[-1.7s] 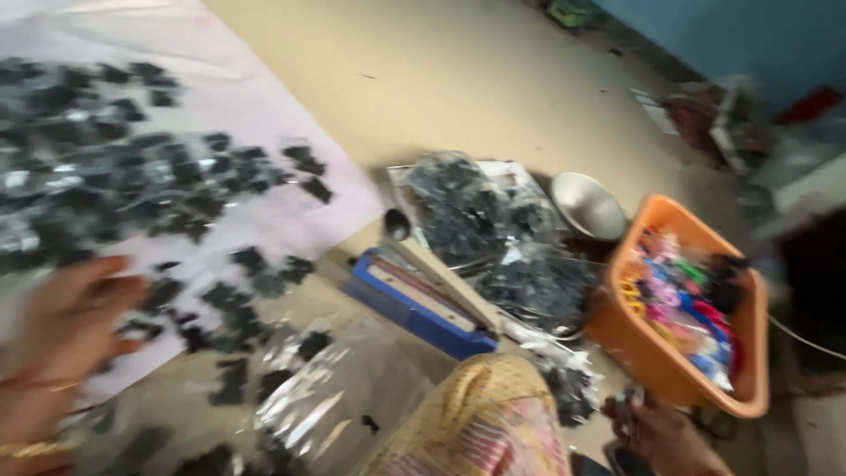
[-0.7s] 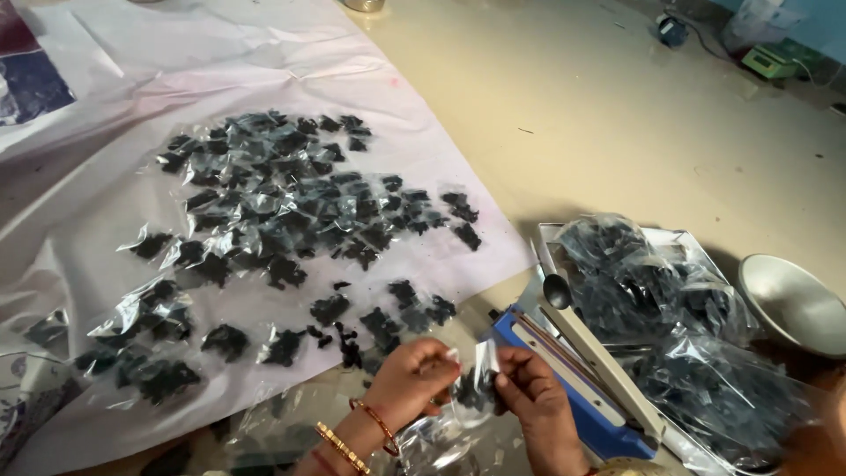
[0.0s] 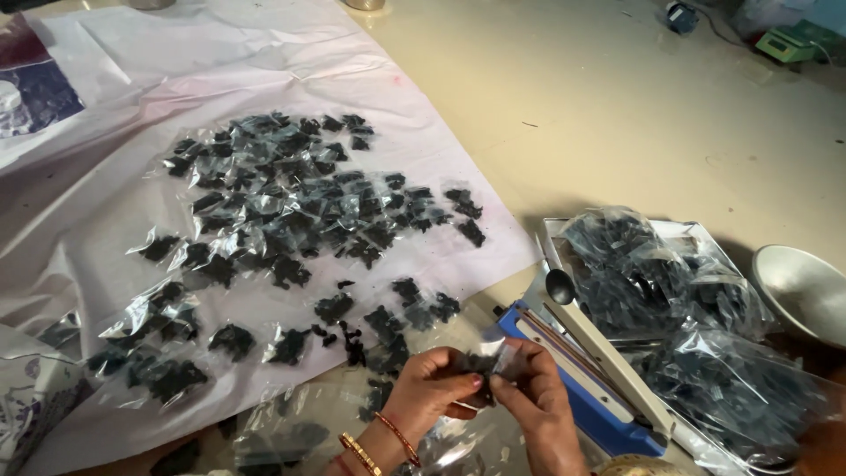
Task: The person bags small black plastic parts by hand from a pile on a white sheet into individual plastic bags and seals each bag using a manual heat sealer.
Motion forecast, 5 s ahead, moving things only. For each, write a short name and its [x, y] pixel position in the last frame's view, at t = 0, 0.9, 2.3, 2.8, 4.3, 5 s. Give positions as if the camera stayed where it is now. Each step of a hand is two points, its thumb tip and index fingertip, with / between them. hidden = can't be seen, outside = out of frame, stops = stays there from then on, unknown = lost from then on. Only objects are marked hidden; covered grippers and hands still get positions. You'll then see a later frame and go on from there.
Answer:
small clear bag of black parts: [486, 373] [479, 385] stops
left hand: [475, 374]/[475, 373] [456, 352]/[466, 376] [454, 353]/[469, 372] [446, 347]/[470, 371] [435, 339]/[468, 354] [437, 339]/[472, 356]
right hand: [496, 380]/[508, 343] [515, 377]/[497, 362] [504, 391]/[509, 371] [514, 384]/[514, 372] [525, 376]/[522, 369] [520, 379]/[518, 371]

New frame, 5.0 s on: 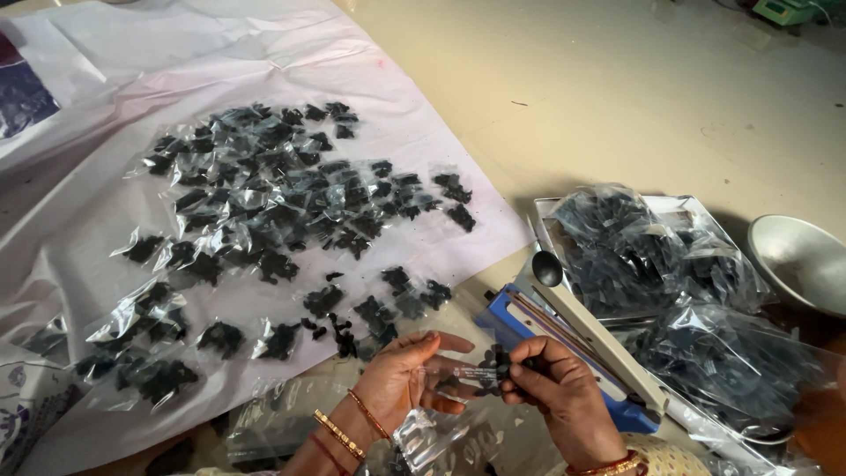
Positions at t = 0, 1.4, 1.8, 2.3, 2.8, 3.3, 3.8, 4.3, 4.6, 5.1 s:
small clear bag of black parts: [476, 372] [469, 377] [465, 368] [486, 362] [515, 355] [522, 365] [533, 364] [540, 348] [543, 345] [545, 344]
blue heat sealer with cream lever arm: [588, 341] [588, 341] [588, 341] [588, 341] [588, 341] [588, 341] [588, 341] [569, 334] [566, 338] [572, 341]
left hand: [431, 331]/[467, 346] [436, 334]/[472, 350] [435, 331]/[459, 342] [458, 337]/[483, 342] [492, 344]/[519, 341] [521, 359]/[533, 351] [533, 350]/[535, 351] [543, 340]/[536, 336] [549, 331]/[540, 335] [545, 329]/[544, 332]
right hand: [517, 367]/[515, 359] [510, 360]/[517, 348] [498, 364]/[497, 356] [495, 377]/[502, 349] [525, 367]/[536, 336] [544, 362]/[536, 348] [554, 261]/[551, 254] [500, 244]/[522, 265] [493, 250]/[515, 268] [494, 254]/[512, 272]

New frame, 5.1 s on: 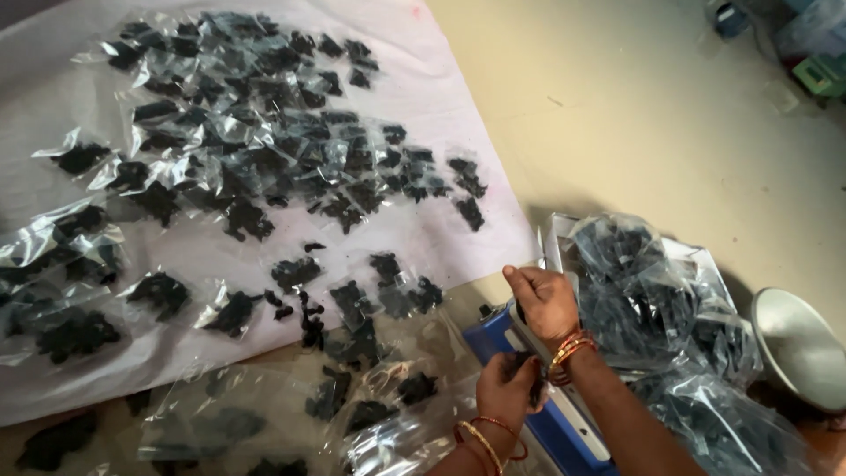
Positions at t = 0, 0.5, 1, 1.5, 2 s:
small clear bag of black parts: [529, 374] [529, 371] [523, 372] [499, 412] [461, 446]
blue heat sealer with cream lever arm: [563, 383] [557, 389] [561, 387] [590, 396] [590, 396]
left hand: [533, 359]/[529, 360] [536, 353]/[532, 361] [526, 353]/[524, 355] [493, 398]/[495, 397] [461, 441]/[459, 439]
right hand: [506, 270]/[518, 293] [505, 267]/[516, 288] [511, 267]/[516, 279] [584, 388]/[566, 392] [511, 414]/[481, 408]

